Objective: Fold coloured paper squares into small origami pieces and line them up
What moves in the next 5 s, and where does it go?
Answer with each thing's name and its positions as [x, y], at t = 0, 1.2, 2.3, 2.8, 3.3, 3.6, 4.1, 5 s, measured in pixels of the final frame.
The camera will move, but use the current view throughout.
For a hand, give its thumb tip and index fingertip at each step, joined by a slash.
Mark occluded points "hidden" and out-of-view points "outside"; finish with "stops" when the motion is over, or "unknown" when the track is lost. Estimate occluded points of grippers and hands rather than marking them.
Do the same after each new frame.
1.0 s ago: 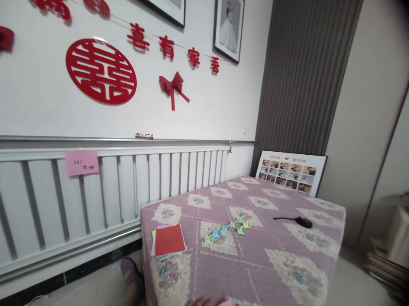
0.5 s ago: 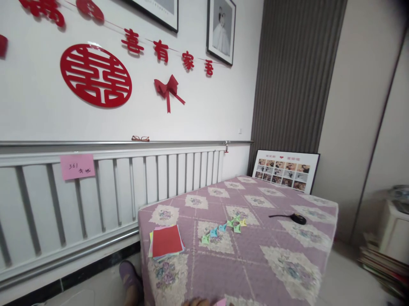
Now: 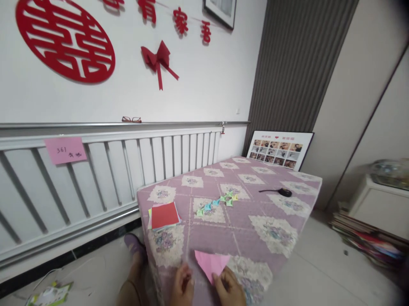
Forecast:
pink origami paper: hidden [195, 277] [192, 290] [193, 286] [193, 285] [200, 302] outside outside
left hand: [195, 277]/[191, 266] [192, 281]/[193, 291] [193, 294]/[192, 278] [192, 286]/[198, 285] [194, 291]/[197, 286] [190, 290]/[195, 288] [190, 291]/[196, 288] outside

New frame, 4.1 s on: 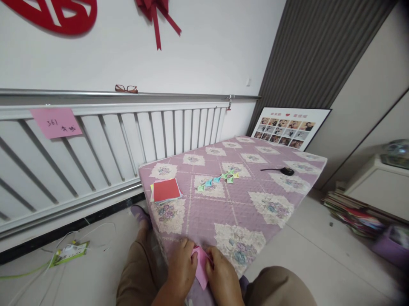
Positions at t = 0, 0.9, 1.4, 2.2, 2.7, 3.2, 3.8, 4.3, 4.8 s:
left hand: [192, 252]/[197, 250] [196, 267]/[199, 266] [194, 290]/[201, 275] [192, 289]/[198, 264] [191, 276]/[197, 269] [190, 264]/[189, 269] [189, 260]/[186, 265] [196, 268]/[201, 268] [191, 284]/[202, 264]
right hand: [210, 258]/[205, 257] [214, 269]/[203, 262] [206, 272]/[195, 257] [210, 286]/[200, 265] [208, 276]/[203, 273] [207, 263]/[209, 269] [206, 259]/[211, 266] [213, 261]/[207, 256] [215, 273]/[202, 257]

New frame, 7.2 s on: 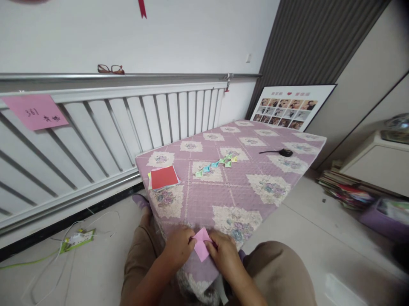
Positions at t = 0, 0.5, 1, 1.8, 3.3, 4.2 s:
pink origami paper: [202, 244] [201, 245] [202, 249] [200, 248] [202, 245] [200, 252]
left hand: [193, 239]/[193, 244] [192, 235]/[195, 240] [192, 247]/[199, 239] [191, 258]/[199, 247] [195, 244]/[198, 242] [196, 247]/[198, 249]
right hand: [208, 241]/[209, 246] [211, 241]/[209, 244] [215, 251]/[203, 243] [207, 247]/[203, 240] [206, 245]/[203, 237] [202, 247]/[203, 255]

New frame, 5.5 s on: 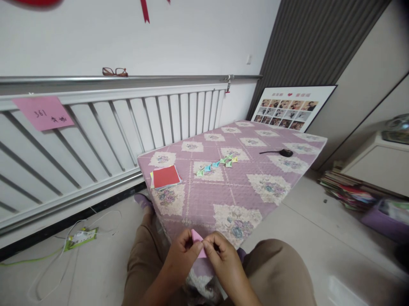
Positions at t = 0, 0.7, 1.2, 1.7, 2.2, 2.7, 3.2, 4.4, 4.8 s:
pink origami paper: [199, 244] [197, 247] [198, 242] [200, 248] [200, 249] [201, 250] [198, 250] [203, 268] [207, 279]
left hand: [201, 242]/[199, 245] [194, 233]/[196, 238] [199, 245]/[196, 252] [197, 240]/[195, 251] [197, 242]/[196, 252] [196, 243]/[196, 253] [194, 238]/[196, 249] [198, 255]/[206, 254] [201, 268]/[204, 267]
right hand: [204, 240]/[206, 252] [201, 241]/[204, 254] [202, 241]/[205, 252] [204, 240]/[204, 253] [204, 243]/[203, 253] [202, 241]/[207, 246] [207, 258]/[197, 257] [207, 269]/[206, 271] [208, 277]/[208, 277]

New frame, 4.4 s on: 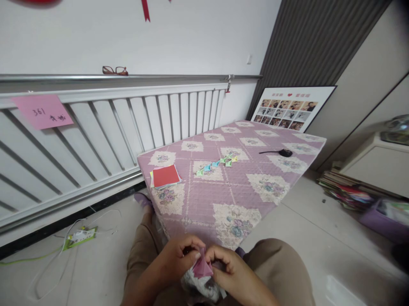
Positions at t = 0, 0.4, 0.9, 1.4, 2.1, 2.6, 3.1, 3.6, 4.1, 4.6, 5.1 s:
pink origami paper: [203, 266] [206, 277] [206, 272] [204, 268] [203, 244] [201, 245] [202, 249] [204, 255] [205, 246] [204, 247] [205, 252]
left hand: [198, 254]/[206, 252] [201, 266]/[204, 265] [206, 275]/[202, 277] [202, 272]/[200, 276] [198, 251]/[196, 248] [202, 250]/[201, 247] [200, 241]/[202, 249] [201, 243]/[200, 256] [204, 253]/[205, 259] [200, 250]/[200, 261] [196, 249]/[199, 243]
right hand: [206, 267]/[205, 270] [208, 275]/[208, 275] [208, 272]/[207, 272] [211, 274]/[204, 274] [205, 249]/[209, 256] [205, 245]/[210, 255] [204, 241]/[210, 249] [206, 237]/[208, 248] [210, 234]/[212, 245] [210, 235]/[213, 249] [204, 236]/[209, 244]

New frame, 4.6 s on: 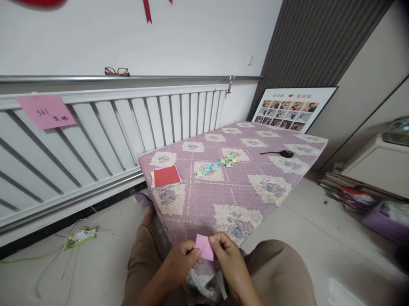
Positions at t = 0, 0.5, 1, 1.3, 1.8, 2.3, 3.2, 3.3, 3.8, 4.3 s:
pink origami paper: [204, 247] [206, 252] [209, 229] [210, 225] stops
left hand: [200, 251]/[200, 261] [197, 249]/[200, 244] [204, 224]/[206, 226] [205, 219]/[207, 220] [204, 219]/[206, 220] [204, 219]/[207, 220] [204, 220]/[208, 223] [204, 220]/[208, 224] [204, 222]/[208, 226] [205, 234]/[214, 229]
right hand: [210, 235]/[214, 250] [205, 237]/[210, 245] [210, 218]/[211, 224] [212, 215]/[212, 216] [214, 223]/[214, 216] [215, 222]/[214, 219] [218, 223]/[217, 227] [218, 223]/[217, 228] [218, 225]/[216, 230] [220, 231]/[213, 226]

